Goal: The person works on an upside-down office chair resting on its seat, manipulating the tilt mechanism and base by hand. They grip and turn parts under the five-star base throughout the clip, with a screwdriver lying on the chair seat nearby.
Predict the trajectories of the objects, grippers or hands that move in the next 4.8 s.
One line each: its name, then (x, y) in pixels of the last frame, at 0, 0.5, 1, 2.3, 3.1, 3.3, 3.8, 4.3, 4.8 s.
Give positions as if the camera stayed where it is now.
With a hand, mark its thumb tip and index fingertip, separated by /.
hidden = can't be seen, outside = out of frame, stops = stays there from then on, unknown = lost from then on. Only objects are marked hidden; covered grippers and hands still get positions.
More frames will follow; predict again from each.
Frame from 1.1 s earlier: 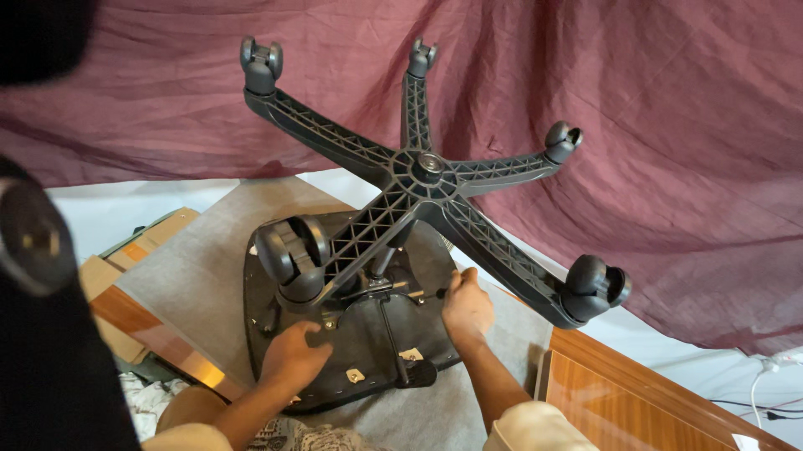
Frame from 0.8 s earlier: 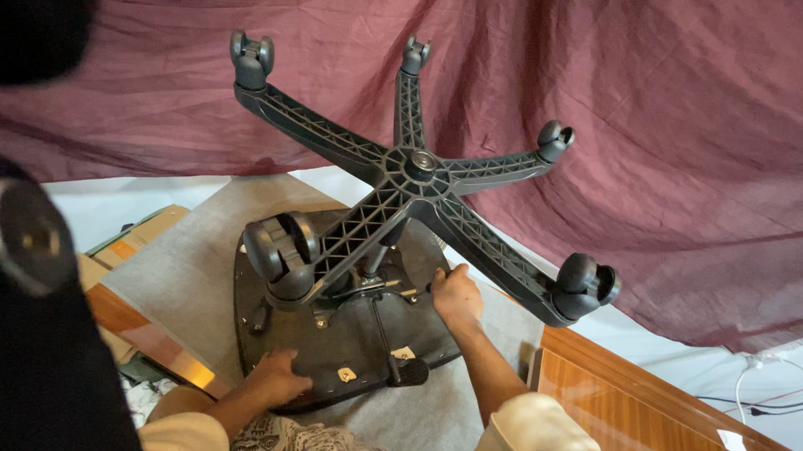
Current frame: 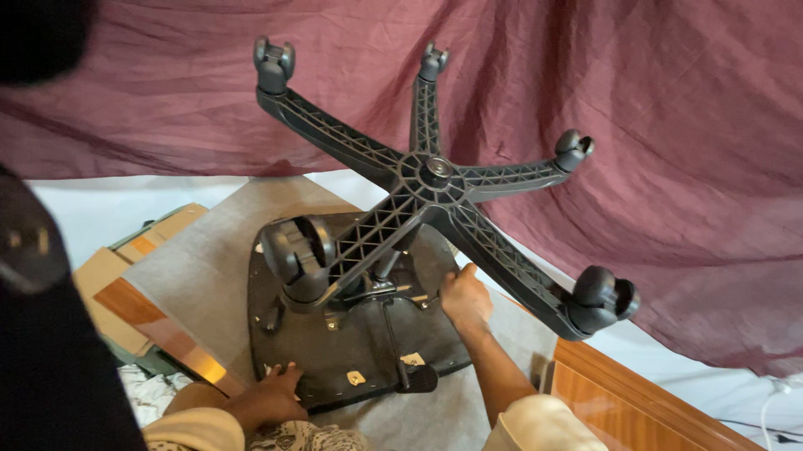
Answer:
right hand: (451, 271)/(466, 276) (445, 267)/(464, 275) (438, 288)/(445, 297) (440, 290)/(443, 300) (444, 293)/(452, 300) (440, 295)/(448, 304) (441, 290)/(442, 300) (444, 302)/(452, 313) (439, 275)/(442, 290)

